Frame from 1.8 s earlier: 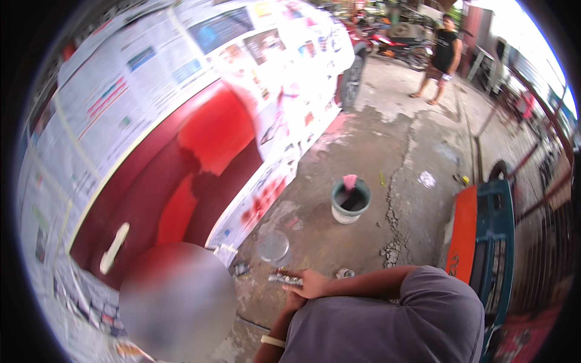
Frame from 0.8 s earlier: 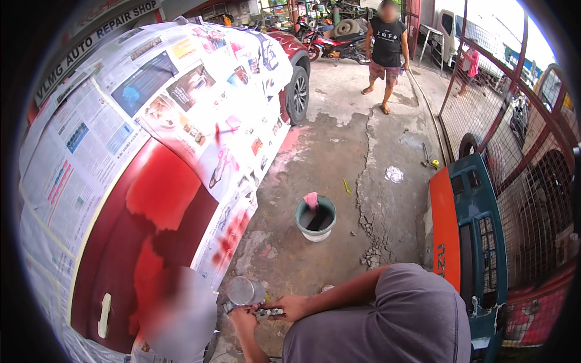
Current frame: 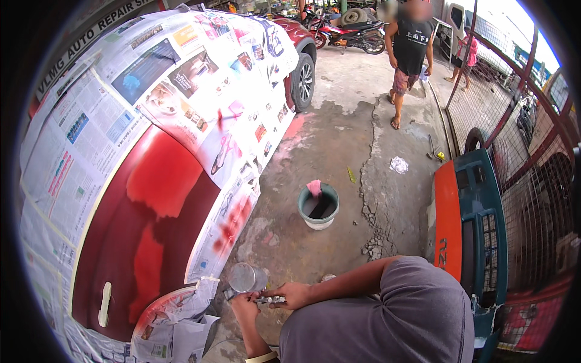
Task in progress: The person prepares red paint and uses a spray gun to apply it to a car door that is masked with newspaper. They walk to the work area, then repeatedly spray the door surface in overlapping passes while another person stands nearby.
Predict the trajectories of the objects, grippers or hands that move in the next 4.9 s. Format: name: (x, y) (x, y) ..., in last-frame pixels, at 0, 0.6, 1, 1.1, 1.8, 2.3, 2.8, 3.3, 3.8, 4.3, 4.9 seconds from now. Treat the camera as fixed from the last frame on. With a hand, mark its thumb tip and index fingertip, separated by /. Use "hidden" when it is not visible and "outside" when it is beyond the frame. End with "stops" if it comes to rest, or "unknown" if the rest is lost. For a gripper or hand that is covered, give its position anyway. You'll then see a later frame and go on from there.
metal spray gun with paint cup: (257, 290) (256, 291) (256, 291) (256, 291) (260, 273) (252, 263) (260, 265) (260, 283) stops
left hand: (256, 292)/(255, 295) (256, 292)/(255, 294) (255, 292)/(254, 293) (256, 291)/(255, 293) (263, 293)/(261, 289) (295, 291)/(286, 281) (287, 291)/(288, 286) (254, 285)/(250, 284) (259, 286)/(257, 287) stops
right hand: (272, 308)/(262, 295) (272, 307)/(260, 295) (272, 307)/(260, 295) (272, 306)/(260, 294) (269, 291)/(259, 276) (257, 285)/(251, 269) (264, 287)/(257, 271) (272, 301)/(261, 286) stops

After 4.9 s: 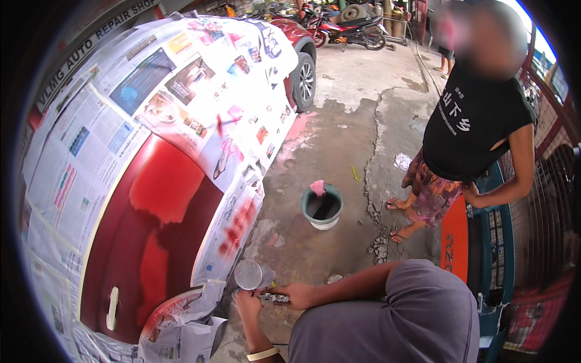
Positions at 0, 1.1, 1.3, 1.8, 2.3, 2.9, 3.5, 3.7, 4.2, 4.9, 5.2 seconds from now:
metal spray gun with paint cup: (262, 289) (267, 279) (272, 274) (279, 267) (276, 269) (235, 225) (228, 208) (228, 201) (223, 188) (222, 186) (228, 181)
left hand: (261, 289)/(257, 291) (262, 282)/(261, 281) (264, 276)/(262, 276) (272, 270)/(271, 271) (268, 272)/(267, 272) (260, 263)/(261, 258) (248, 248)/(251, 245) (250, 241)/(253, 238) (241, 225)/(246, 222) (176, 203)/(182, 197) (191, 195)/(202, 192)
right hand: (276, 305)/(267, 291) (279, 296)/(265, 280) (280, 290)/(266, 274) (288, 282)/(273, 269) (284, 283)/(270, 270) (227, 243)/(228, 231) (216, 225)/(221, 219) (216, 217)/(219, 211) (211, 201)/(213, 194) (215, 204)/(218, 194) (220, 201)/(223, 187)

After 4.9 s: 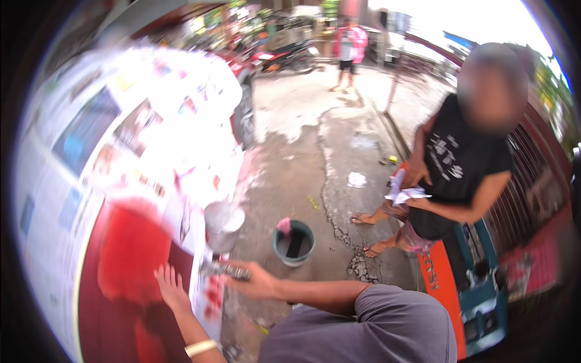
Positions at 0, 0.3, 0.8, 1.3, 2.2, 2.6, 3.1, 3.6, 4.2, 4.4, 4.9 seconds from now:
metal spray gun with paint cup: (224, 255) (232, 249) (218, 260) (228, 256) (219, 246) (213, 233) (202, 265) (199, 257) (202, 255) (199, 285) (206, 226)
left hand: (158, 274)/(161, 265) (174, 262)/(183, 255) (249, 298)/(242, 288) (257, 295)/(250, 284) outside outside outside outside outside outside outside
right hand: (224, 279)/(220, 265) (231, 275)/(226, 256) (219, 282)/(216, 267) (221, 276)/(218, 266) (216, 257)/(218, 260) (208, 246)/(209, 237) (203, 280)/(199, 272) (198, 271)/(196, 263) (202, 269)/(200, 260) (203, 297)/(197, 288) (203, 241)/(206, 238)

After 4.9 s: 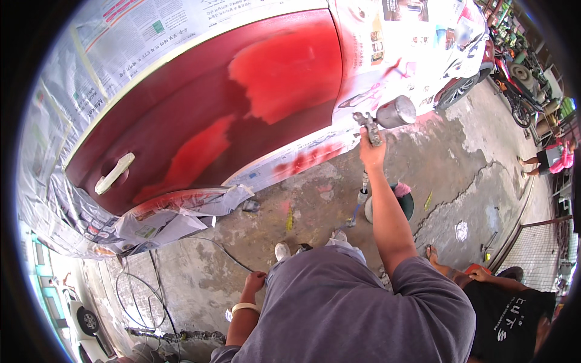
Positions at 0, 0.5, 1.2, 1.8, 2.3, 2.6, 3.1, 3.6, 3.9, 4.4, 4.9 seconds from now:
metal spray gun with paint cup: (376, 123) (336, 137) (386, 117) (312, 150) (301, 166) (311, 158) (267, 174) (270, 182) (276, 175) (252, 218) (230, 243)
left hand: (266, 276)/(265, 274) (265, 274)/(264, 273) (267, 276)/(266, 274) (265, 272)/(265, 271) (257, 273)/(257, 272) (240, 281)/(242, 282) (241, 285)/(241, 285) (237, 286)/(238, 286) (236, 283)/(237, 282) (222, 278)/(224, 276) (204, 299)/(204, 300)
right hand: (361, 129)/(363, 130) (321, 147)/(327, 135) (369, 121)/(377, 116) (300, 168)/(302, 155) (288, 177)/(291, 180) (297, 164)/(299, 165) (258, 186)/(261, 180) (256, 196)/(264, 182) (260, 190)/(271, 178) (237, 229)/(247, 216) (216, 251)/(225, 239)

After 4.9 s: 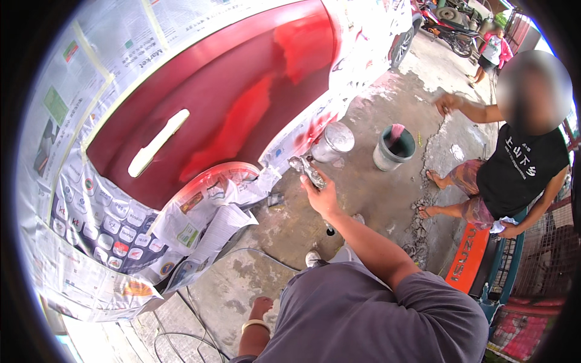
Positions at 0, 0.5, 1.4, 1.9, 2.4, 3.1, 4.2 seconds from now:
metal spray gun with paint cup: (315, 162) (306, 165) (333, 132) (316, 197) (320, 206) (333, 192) (309, 185)
left hand: (272, 299)/(272, 302) (281, 283)/(280, 281) (260, 195)/(278, 173) (267, 271)/(265, 269) (270, 278)/(270, 278) (283, 233)/(284, 225) (320, 232)/(322, 229)
right hand: (303, 178)/(307, 166) (295, 180)/(297, 167) (326, 165)/(319, 146) (316, 222)/(311, 201) (318, 227)/(313, 209) (328, 218)/(325, 199) (302, 208)/(303, 190)

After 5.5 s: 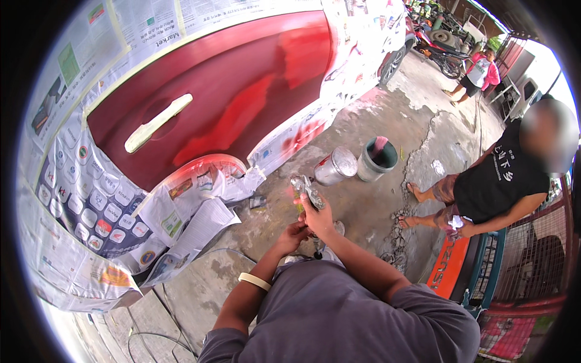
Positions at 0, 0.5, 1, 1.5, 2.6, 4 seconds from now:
metal spray gun with paint cup: (317, 183) (324, 169) (321, 176) (321, 178) (308, 178) (301, 201)
left hand: (310, 229)/(314, 229) (311, 217)/(316, 217) (312, 221)/(317, 222) (313, 224)/(317, 224) (304, 228)/(307, 223) (300, 248)/(301, 242)
right hand: (302, 195)/(301, 196) (307, 179)/(306, 185) (314, 180)/(308, 189) (305, 185)/(305, 193) (294, 189)/(294, 187) (299, 223)/(300, 206)

